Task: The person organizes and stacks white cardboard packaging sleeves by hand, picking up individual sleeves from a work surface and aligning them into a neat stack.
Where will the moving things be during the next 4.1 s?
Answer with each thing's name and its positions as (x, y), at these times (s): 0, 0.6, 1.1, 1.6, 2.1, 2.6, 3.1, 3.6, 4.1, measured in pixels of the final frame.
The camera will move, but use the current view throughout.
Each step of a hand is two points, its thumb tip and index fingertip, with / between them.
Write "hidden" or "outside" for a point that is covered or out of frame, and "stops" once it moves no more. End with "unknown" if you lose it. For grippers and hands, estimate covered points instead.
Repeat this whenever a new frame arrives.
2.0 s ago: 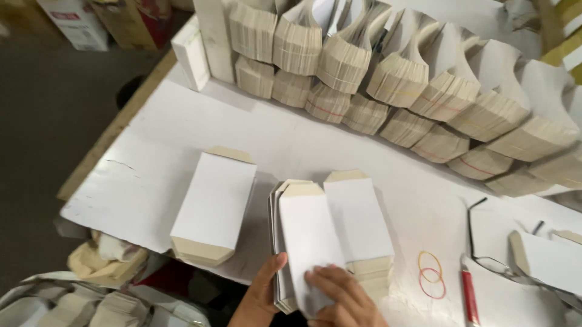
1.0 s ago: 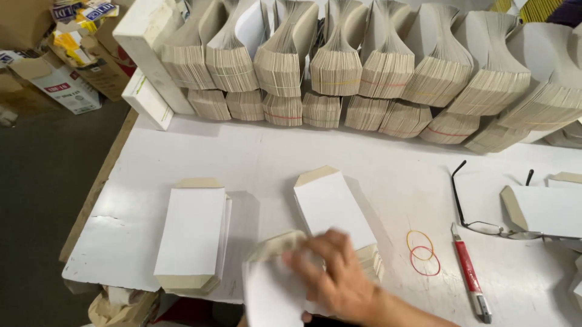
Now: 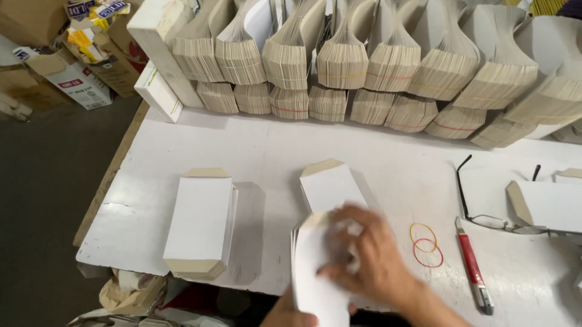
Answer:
stack of white cardboard sleeves: (320, 272) (270, 258) (298, 279) (305, 271) (263, 266) (316, 283) (288, 261) (288, 282) (311, 271)
white cardboard sleeve: (335, 204) (323, 227) hidden hidden hidden hidden hidden hidden hidden
left hand: (287, 280)/(306, 242) (265, 270)/(275, 239) (294, 322)/(301, 250) (294, 297)/(304, 255) (265, 285)/(264, 236) outside/(324, 267) (278, 290)/(297, 252) (273, 320)/(294, 247) (312, 320)/(326, 266)
right hand: (324, 272)/(333, 247) (330, 292)/(339, 281) (350, 253)/(357, 216) (321, 308)/(337, 273) (350, 279)/(352, 260) (344, 243)/(363, 200) (319, 323)/(338, 310) (350, 267)/(349, 231) (325, 301)/(343, 274)

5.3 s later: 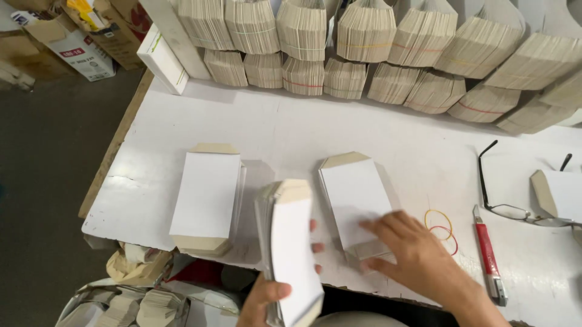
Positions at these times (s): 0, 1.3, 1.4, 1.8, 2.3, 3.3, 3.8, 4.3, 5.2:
stack of white cardboard sleeves: (290, 253) (319, 248) (346, 263) (280, 247) (330, 256) (304, 241) (283, 244) (304, 239) (298, 247)
left hand: (288, 287)/(295, 219) (328, 296)/(335, 231) (343, 321)/(352, 239) (281, 270)/(281, 214) (312, 298)/(331, 252) (297, 288)/(316, 240) (281, 270)/(285, 210) (305, 285)/(304, 252) (292, 292)/(303, 224)
right hand: (364, 259)/(365, 222) (338, 286)/(347, 257) (353, 230)/(379, 191) (365, 271)/(369, 252) (331, 245)/(344, 205) (316, 297)/(314, 272) (371, 264)/(370, 236) (332, 305)/(347, 297) (332, 302)/(328, 292)

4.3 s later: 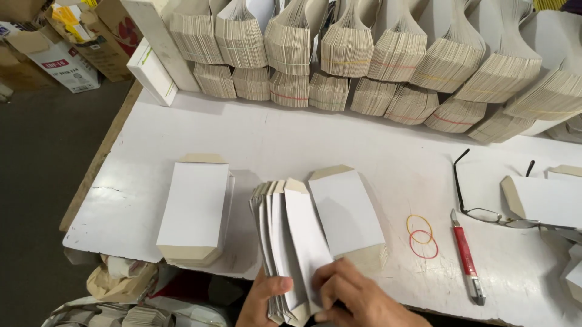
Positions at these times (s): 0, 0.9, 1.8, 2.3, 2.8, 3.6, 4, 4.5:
stack of white cardboard sleeves: (292, 248) (285, 257) (287, 248) (301, 246) (270, 249) (363, 277) (382, 294) (351, 270)
left hand: (293, 293)/(292, 260) (280, 298)/(291, 233) (282, 276)/(293, 222) (297, 326)/(301, 259) (265, 274)/(270, 219) (332, 309)/(346, 237) (327, 289)/(362, 277) (326, 298)/(318, 269)
right hand: (320, 313)/(335, 304) (320, 311)/(316, 300) (312, 304)/(327, 301) (329, 302)/(323, 273) (348, 282)/(355, 271) (373, 223)/(375, 213) (377, 277)/(367, 225) (360, 234)/(378, 206)

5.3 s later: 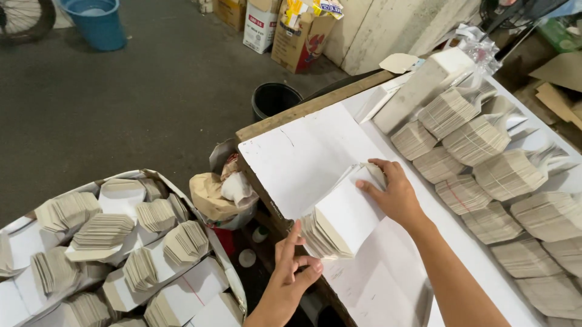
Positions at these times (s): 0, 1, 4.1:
stack of white cardboard sleeves: (346, 209) (369, 194) (369, 194)
left hand: (318, 261)/(297, 225) (411, 303)/(410, 292) unknown
right hand: (357, 187)/(369, 164) outside outside

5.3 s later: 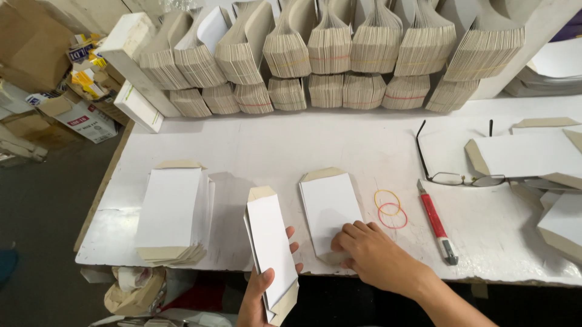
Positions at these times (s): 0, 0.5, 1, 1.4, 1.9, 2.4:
thin stack of white cardboard sleeves: (271, 253) (272, 254) (271, 254) (293, 255) (319, 269) (336, 254)
left hand: (270, 266)/(271, 230) (270, 275)/(274, 235) (268, 276)/(274, 236) (276, 276)/(313, 249) (307, 304)/(331, 264) (317, 294)/(329, 249)
right hand: (346, 266)/(339, 251) (349, 266)/(337, 248) (348, 265)/(342, 255) (309, 325)/(328, 313) (330, 235)/(332, 210) (342, 244)/(360, 198)

